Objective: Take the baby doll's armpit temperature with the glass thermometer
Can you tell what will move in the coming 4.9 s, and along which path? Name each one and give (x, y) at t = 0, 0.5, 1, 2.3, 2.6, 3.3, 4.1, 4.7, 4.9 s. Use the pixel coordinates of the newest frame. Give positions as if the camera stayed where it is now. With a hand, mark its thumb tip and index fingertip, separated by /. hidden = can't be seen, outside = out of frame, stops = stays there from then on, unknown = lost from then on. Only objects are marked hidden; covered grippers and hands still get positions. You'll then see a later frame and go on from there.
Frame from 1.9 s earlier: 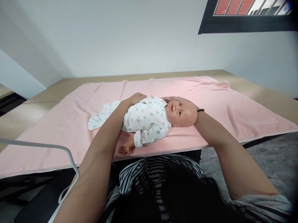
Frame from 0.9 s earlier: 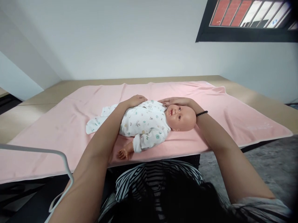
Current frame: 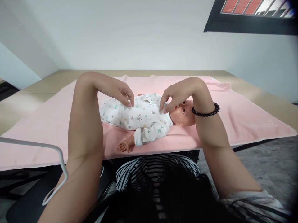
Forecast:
left hand: (133, 108)/(133, 108) (131, 106)/(133, 105) (131, 106)/(132, 104) (136, 113)/(138, 109) (134, 110)/(136, 106) (139, 95)/(140, 85) (141, 102)/(144, 98) stops

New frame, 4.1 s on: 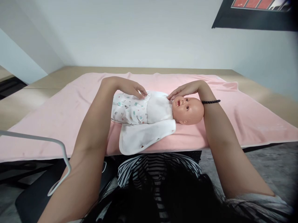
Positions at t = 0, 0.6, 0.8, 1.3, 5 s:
glass thermometer with blue tip: hidden hidden (169, 96) (169, 91) (194, 71)

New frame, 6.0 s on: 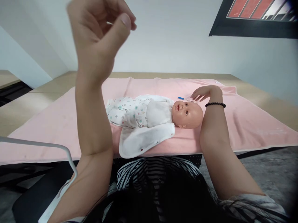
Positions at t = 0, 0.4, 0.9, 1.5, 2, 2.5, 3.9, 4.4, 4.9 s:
left hand: (122, 19)/(133, 19) (145, 83)/(145, 84) unknown
right hand: (191, 100)/(192, 98) (179, 98)/(175, 95) unknown

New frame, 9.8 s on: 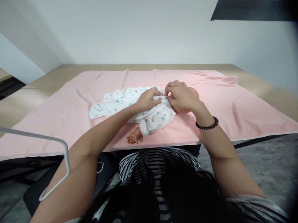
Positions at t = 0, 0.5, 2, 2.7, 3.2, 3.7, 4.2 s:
left hand: (161, 100)/(163, 99) (160, 99)/(163, 99) (150, 102)/(152, 101) (150, 103)/(151, 103) (149, 103)/(151, 104) (150, 104)/(147, 103) (152, 102)/(153, 101)
right hand: (168, 96)/(167, 98) (169, 95)/(167, 98) (157, 98)/(157, 99) (158, 98)/(157, 100) stops

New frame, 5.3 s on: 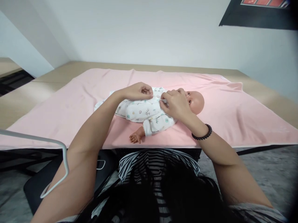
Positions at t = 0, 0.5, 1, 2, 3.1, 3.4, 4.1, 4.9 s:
left hand: (152, 101)/(150, 100) (146, 102)/(145, 100) (144, 104)/(144, 101) (142, 106)/(144, 103) (144, 104)/(143, 103) (143, 104)/(141, 104) (144, 103)/(141, 103) (144, 104)/(139, 102)
right hand: (161, 100)/(162, 102) (151, 110)/(147, 110) (154, 111)/(144, 108) (153, 111)/(145, 108) (152, 111)/(145, 104) stops

